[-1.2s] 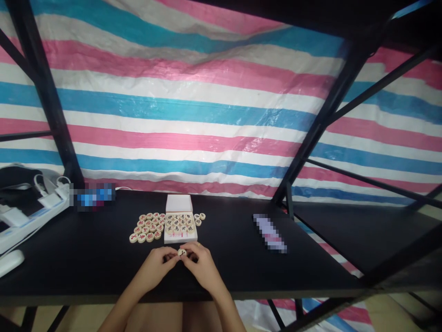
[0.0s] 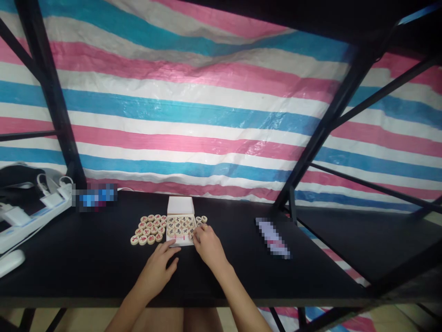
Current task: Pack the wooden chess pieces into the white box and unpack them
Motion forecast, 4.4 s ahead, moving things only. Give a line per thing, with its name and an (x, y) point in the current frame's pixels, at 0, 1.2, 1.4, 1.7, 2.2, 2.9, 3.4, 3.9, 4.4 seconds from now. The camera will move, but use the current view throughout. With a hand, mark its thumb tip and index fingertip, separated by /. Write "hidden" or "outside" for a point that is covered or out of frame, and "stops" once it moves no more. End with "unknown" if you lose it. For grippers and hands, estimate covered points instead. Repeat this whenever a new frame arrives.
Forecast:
round wooden chess piece with dark character: (204, 219) (203, 219) (208, 221) (219, 227) (184, 258) (180, 254) (180, 263) (184, 255) (182, 255)
left hand: (173, 257)/(181, 249) (174, 257)/(182, 252) (173, 258)/(182, 251) (175, 261)/(182, 262) (179, 258)/(183, 259) (178, 252)/(181, 258) (177, 263)/(180, 269) (181, 255)/(183, 262) (180, 255)/(182, 262)
right hand: (197, 236)/(193, 237) (213, 226)/(202, 213) (212, 224)/(204, 219) (219, 229)/(215, 229) (180, 260)/(180, 254) (183, 258)/(179, 249) (183, 263)/(179, 261) (187, 255)/(181, 251) (186, 256)/(180, 250)

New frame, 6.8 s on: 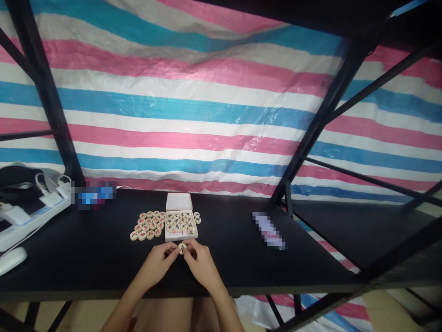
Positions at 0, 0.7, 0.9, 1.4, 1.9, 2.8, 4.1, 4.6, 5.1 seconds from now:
round wooden chess piece with dark character: (182, 248) (181, 244) (184, 232) stops
round wooden chess piece with red character: (134, 235) (134, 235) (134, 235) (134, 235) (135, 237) (179, 246) stops
left hand: (179, 249)/(182, 255) (176, 246)/(179, 251) (173, 245)/(176, 246) (173, 246)/(177, 249) (134, 238)/(137, 233) (177, 252)/(181, 244) (176, 250)/(179, 247) (176, 248)/(180, 238) (176, 252)/(178, 250)
right hand: (184, 249)/(180, 247) (184, 249)/(180, 240) (187, 239)/(183, 227) (184, 237)/(182, 235) (183, 249)/(178, 243) (183, 249)/(178, 244) (184, 251)/(180, 247) stops

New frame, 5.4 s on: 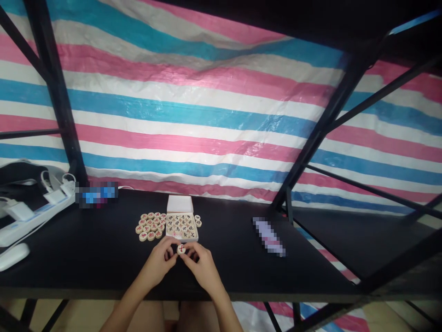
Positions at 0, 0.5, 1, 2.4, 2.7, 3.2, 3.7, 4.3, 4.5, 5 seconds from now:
round wooden chess piece with red character: (181, 249) (190, 218) hidden hidden hidden hidden hidden hidden hidden hidden
round wooden chess piece with dark character: (199, 223) (199, 223) (198, 222) (184, 251) stops
left hand: (174, 254)/(181, 248) (173, 249)/(180, 244) (173, 249)/(179, 246) (181, 258)/(184, 245) (179, 255)/(179, 254) (182, 257)/(185, 245) (179, 252)/(185, 245) (181, 254)/(185, 245) stops
right hand: (184, 254)/(183, 250) (190, 218)/(190, 217) (200, 215)/(198, 211) (186, 249)/(186, 256) (186, 252)/(185, 253) (187, 249)/(185, 253) (185, 251)/(182, 258) (186, 250)/(183, 251) stops

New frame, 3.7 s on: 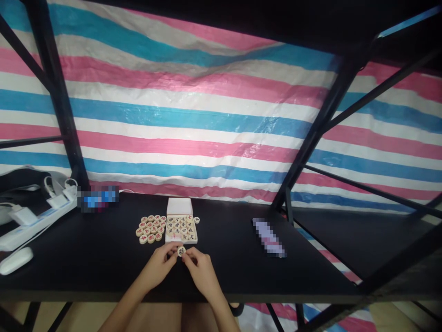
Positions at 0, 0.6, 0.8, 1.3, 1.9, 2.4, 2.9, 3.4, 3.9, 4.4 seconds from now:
round wooden chess piece with dark character: (181, 251) (183, 252) (182, 251) (183, 252) (182, 253) (182, 256) (181, 251) (178, 238) (175, 240) (177, 236)
left hand: (178, 254)/(184, 247) (180, 256)/(185, 247) (180, 256)/(184, 247) (182, 258)/(186, 249) (181, 255)/(184, 249) (180, 258)/(183, 260) (178, 254)/(182, 250) (168, 247)/(172, 240) stops
right hand: (184, 253)/(181, 260) (184, 252)/(182, 253) (184, 252)/(182, 253) (184, 252)/(183, 255) (184, 258)/(183, 255) (188, 260)/(185, 259) (183, 257)/(181, 251) (180, 238)/(181, 237) (175, 246)/(175, 244) (202, 223)/(195, 217)

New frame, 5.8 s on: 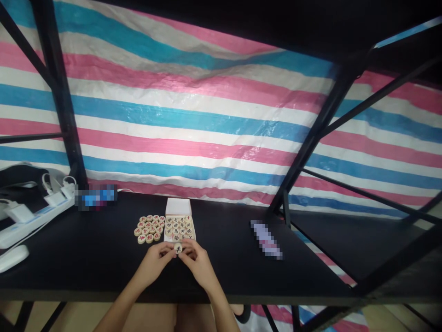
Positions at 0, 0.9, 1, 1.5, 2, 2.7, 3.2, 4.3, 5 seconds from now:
round wooden chess piece with dark character: (178, 248) (180, 252) (180, 252) (178, 251) (180, 249) (179, 250) (168, 238) stops
left hand: (177, 251)/(180, 253) (177, 253)/(180, 254) (177, 253)/(180, 253) (176, 250)/(181, 249) (176, 250)/(180, 251) (179, 254)/(180, 249) (169, 239)/(169, 236) (144, 241)/(147, 242) (139, 245)/(141, 241)
right hand: (180, 253)/(180, 243) (182, 255)/(181, 255) (181, 255)/(181, 254) (180, 253)/(178, 248) (181, 254)/(178, 248) (184, 255)/(181, 255) stops

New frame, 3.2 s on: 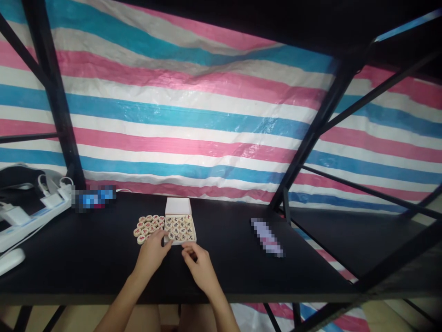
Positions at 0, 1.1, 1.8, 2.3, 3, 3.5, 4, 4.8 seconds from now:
round wooden chess piece with red character: (141, 240) (141, 240) (140, 241) (173, 250) (180, 251) (178, 249) (181, 251) (181, 244)
left hand: (169, 239)/(169, 236) (144, 242)/(147, 243) (139, 246)/(141, 241) (168, 255)/(172, 245) (178, 252)/(180, 246) (176, 250)/(178, 244) (181, 254)/(181, 262) (175, 248)/(180, 247)

